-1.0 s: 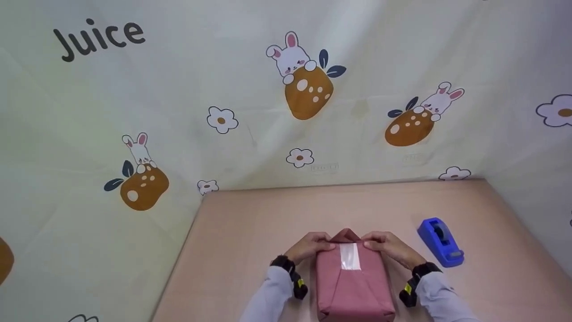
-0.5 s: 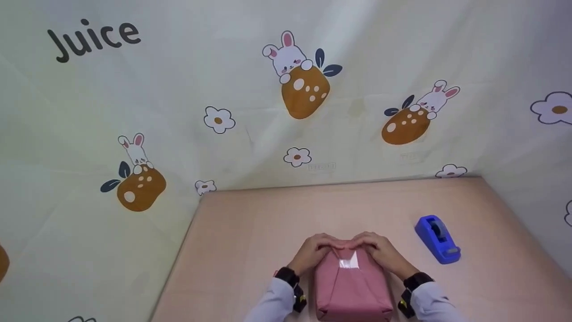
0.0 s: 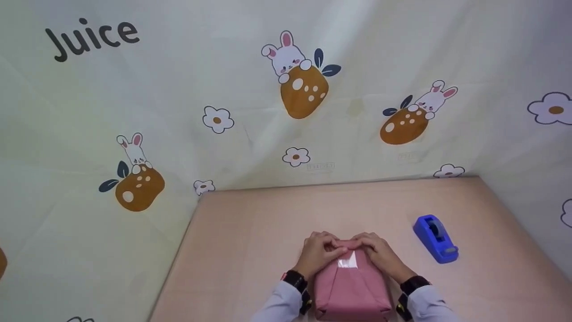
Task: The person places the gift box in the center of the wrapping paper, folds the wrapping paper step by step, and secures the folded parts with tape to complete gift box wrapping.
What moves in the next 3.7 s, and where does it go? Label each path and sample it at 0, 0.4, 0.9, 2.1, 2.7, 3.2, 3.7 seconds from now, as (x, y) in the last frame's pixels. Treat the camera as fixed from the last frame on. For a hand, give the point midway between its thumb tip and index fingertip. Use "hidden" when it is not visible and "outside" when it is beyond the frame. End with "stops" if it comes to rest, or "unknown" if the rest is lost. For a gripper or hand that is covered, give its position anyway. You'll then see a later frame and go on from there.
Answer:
pink wrapped gift box: (351, 282) (352, 281) (353, 280) (349, 272) (355, 249) (347, 252) (346, 253)
left hand: (338, 252) (340, 257) (344, 252) (309, 250) (313, 235) (316, 243) (311, 247)
right hand: (352, 249) (351, 249) (351, 249) (358, 292) (385, 251) (377, 251) (375, 249)

